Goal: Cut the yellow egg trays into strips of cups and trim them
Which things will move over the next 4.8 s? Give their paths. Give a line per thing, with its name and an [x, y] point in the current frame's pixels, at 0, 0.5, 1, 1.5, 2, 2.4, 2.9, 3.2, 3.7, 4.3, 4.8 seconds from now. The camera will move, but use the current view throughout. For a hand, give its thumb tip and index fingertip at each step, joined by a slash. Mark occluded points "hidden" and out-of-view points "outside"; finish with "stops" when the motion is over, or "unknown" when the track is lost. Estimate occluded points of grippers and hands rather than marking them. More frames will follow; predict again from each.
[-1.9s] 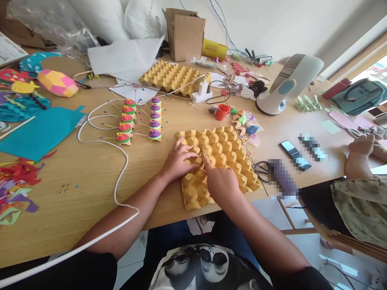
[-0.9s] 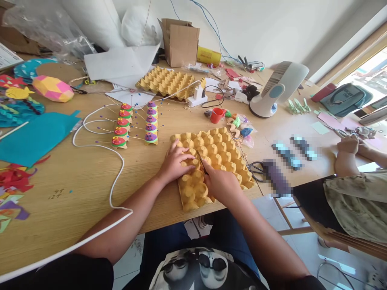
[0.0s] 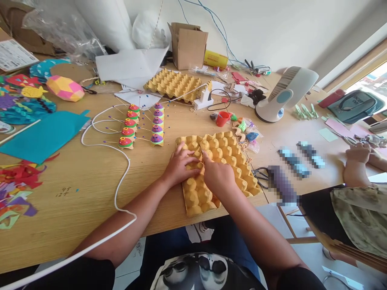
red utility knife: [203, 155] [203, 155] [202, 154] [202, 154] [204, 158] [203, 155] [204, 157] [202, 152] [205, 160] [216, 173] [209, 173]
right hand: [209, 170]/[206, 152] [208, 169]/[206, 151] [207, 167]/[205, 150] [207, 168]/[205, 151] [211, 172]/[206, 153] [206, 168]/[205, 151] [207, 167]/[205, 150] [205, 166]/[204, 148] [213, 175]/[208, 156] [219, 180]/[217, 163] [212, 181]/[211, 166]

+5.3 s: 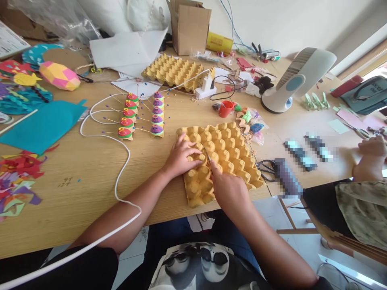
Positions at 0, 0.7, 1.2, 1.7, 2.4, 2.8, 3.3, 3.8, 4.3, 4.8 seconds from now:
yellow egg tray: [219, 161] [219, 161] [219, 161] [219, 161] [218, 162] [215, 162] [217, 162] [216, 155] [212, 155] [209, 151]
red utility knife: [211, 165] [212, 162] [208, 158] [207, 156] [207, 154] [237, 157] [250, 149] [253, 149] [264, 146] hidden
left hand: [201, 161]/[200, 154] [201, 162]/[201, 153] [201, 162]/[200, 154] [201, 162]/[200, 154] [202, 162]/[201, 154] [201, 162]/[201, 152] [188, 146]/[180, 143] [192, 144]/[179, 134] [188, 150]/[179, 134] [178, 148]/[173, 130]
right hand: [216, 179]/[213, 160] [215, 173]/[213, 155] [218, 174]/[211, 155] [217, 175]/[210, 155] [212, 170]/[209, 152] [238, 164]/[235, 155] [250, 155]/[249, 146] [252, 155]/[250, 145] [264, 155]/[262, 145] [243, 151]/[239, 145]

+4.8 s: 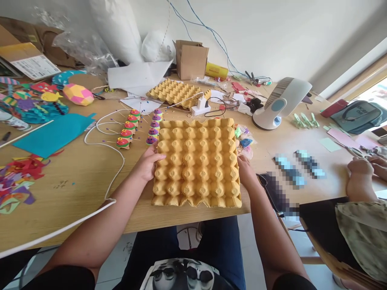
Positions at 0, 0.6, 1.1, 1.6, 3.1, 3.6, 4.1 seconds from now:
yellow egg tray: [197, 162] [198, 160] [199, 154] [199, 151] [200, 150] [202, 149] [195, 137]
left hand: [166, 157]/[165, 141] [168, 156]/[168, 141] [169, 157]/[176, 150] [171, 162]/[178, 152] [168, 169]/[180, 158] [167, 162]/[176, 153] [160, 157]/[171, 146]
right hand: [231, 164]/[228, 157] [238, 153]/[227, 146] [236, 150]/[228, 143] unknown

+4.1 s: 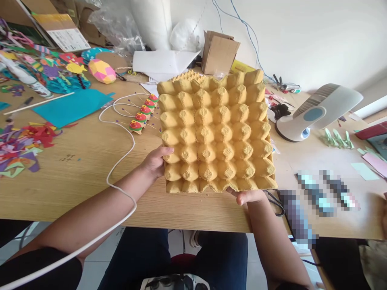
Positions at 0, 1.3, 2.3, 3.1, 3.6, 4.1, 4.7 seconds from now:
yellow egg tray: [216, 134] [224, 121] stops
left hand: [174, 149]/[187, 140] [194, 164]/[202, 151] [191, 165]/[202, 153] [191, 167]/[203, 155] [189, 168]/[203, 153] [188, 169]/[203, 155] [187, 170]/[203, 157]

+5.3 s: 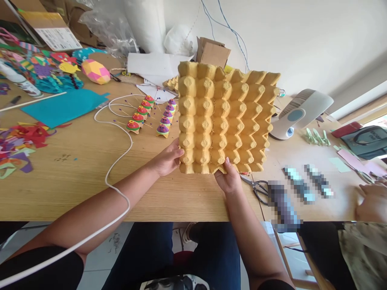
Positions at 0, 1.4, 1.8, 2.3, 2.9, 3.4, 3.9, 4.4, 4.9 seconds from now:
yellow egg tray: [226, 119] [213, 124] [215, 131] [219, 153] [216, 172] [215, 172] [216, 171] [219, 168] [219, 169]
left hand: [185, 151]/[194, 139] [184, 153]/[195, 141] [175, 139]/[185, 128] [179, 146]/[188, 134] [186, 161]/[195, 152] [179, 139]/[190, 134] [198, 127]/[198, 118] [200, 130]/[203, 118] [199, 131]/[208, 118]
right hand: [225, 157]/[221, 152] [223, 160]/[217, 155] [228, 161]/[224, 154] [307, 187]/[281, 165] [220, 136]/[225, 135] [218, 138]/[230, 133] [217, 144]/[228, 133] [221, 146]/[224, 138] [225, 146]/[227, 137]

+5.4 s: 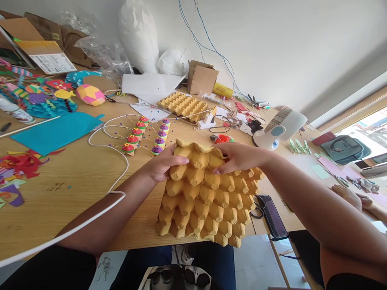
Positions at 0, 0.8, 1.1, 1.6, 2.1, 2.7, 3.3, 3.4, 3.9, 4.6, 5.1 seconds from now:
left hand: [189, 160]/[198, 146] [190, 161]/[198, 144] [189, 161]/[197, 146] [187, 161]/[197, 145] [188, 161]/[196, 146] [188, 160]/[196, 146] [189, 155]/[195, 144] [188, 161]/[197, 150] [193, 169]/[198, 161] [189, 171]/[196, 161] [186, 173]/[198, 162]
right hand: [214, 174]/[216, 163] [213, 161]/[222, 161] [215, 161]/[224, 162] [215, 161]/[224, 162] [215, 160]/[228, 161] [214, 160]/[228, 160] [214, 174]/[226, 161] [215, 172]/[229, 159] [216, 176]/[229, 163] [220, 175]/[236, 160] [223, 175]/[236, 161]

